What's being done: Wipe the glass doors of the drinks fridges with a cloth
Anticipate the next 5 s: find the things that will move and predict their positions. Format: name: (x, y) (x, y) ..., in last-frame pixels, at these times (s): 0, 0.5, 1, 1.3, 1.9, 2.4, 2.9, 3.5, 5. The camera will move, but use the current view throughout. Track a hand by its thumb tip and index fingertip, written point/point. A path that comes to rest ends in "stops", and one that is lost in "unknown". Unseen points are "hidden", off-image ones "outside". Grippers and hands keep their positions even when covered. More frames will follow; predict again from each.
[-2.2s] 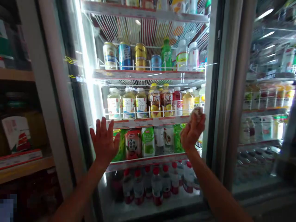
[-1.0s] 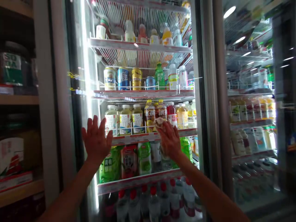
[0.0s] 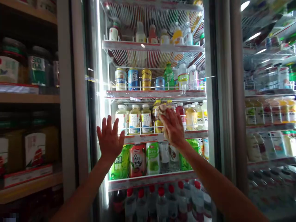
crumpled beige cleaning cloth: (163, 111) (160, 105) (156, 102) (196, 83) (156, 99) (159, 97) (157, 96) (126, 79) (112, 87)
left hand: (124, 131)/(118, 118) (123, 131)/(118, 117) (119, 114)/(111, 101) (118, 115)/(111, 102) (157, 103)/(157, 93) (153, 100)/(157, 90) (147, 98)/(152, 90) (127, 86)/(127, 75) (121, 93)/(118, 82)
right hand: (166, 125)/(161, 114) (166, 118)/(160, 107) (162, 115)/(156, 102) (184, 95)/(187, 82) (171, 108)/(174, 91) (184, 95)/(188, 83) stops

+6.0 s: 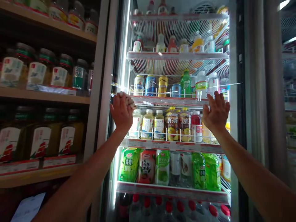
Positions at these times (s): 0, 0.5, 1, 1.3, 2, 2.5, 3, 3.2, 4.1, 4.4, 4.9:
crumpled beige cleaning cloth: (128, 102) (126, 105) (137, 110) (151, 115) (166, 108) (182, 109) (206, 109) (205, 87) (214, 111) (208, 154) (184, 143)
left hand: (134, 108)/(131, 97) (134, 114)/(132, 102) (140, 118)/(140, 107) (149, 123)/(154, 114) (162, 115)/(167, 106) (176, 111)/(181, 103) (199, 109)/(206, 102) (206, 94)/(210, 86) (210, 121)/(220, 115) (198, 149)/(211, 146) (176, 148)/(186, 142)
right hand: (204, 106)/(207, 94) (204, 106)/(207, 95) (204, 106)/(207, 95) (205, 106)/(207, 95) (205, 106)/(207, 95) (207, 106)/(208, 95) (228, 112)/(233, 100) (237, 114)/(242, 100) (256, 116)/(262, 102) (225, 121)/(228, 109) (201, 134)/(202, 120)

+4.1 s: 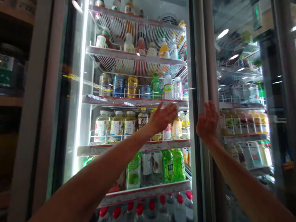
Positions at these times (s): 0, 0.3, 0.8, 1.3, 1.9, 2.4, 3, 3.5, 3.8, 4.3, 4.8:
crumpled beige cleaning cloth: (173, 110) (168, 150) (147, 143) (113, 128) (109, 143) (108, 150) (114, 164) (103, 165) (119, 164) (120, 162) (123, 157)
left hand: (171, 120)/(178, 114) (161, 147)/(171, 143) (140, 149)/(149, 142) (114, 140)/(118, 128) (110, 153)/(113, 142) (104, 157)/(106, 146) (109, 172)/(113, 161) (102, 174)/(104, 162) (113, 170)/(116, 159) (112, 167)/(116, 157) (115, 160)/(120, 151)
right hand: (201, 114)/(205, 103) (181, 120)/(183, 108) (163, 132)/(163, 120) (151, 138)/(150, 125) (145, 140)/(147, 127) (142, 141)/(144, 128) (141, 146)/(142, 133) (135, 160)/(134, 147) (135, 162)/(133, 149) stops

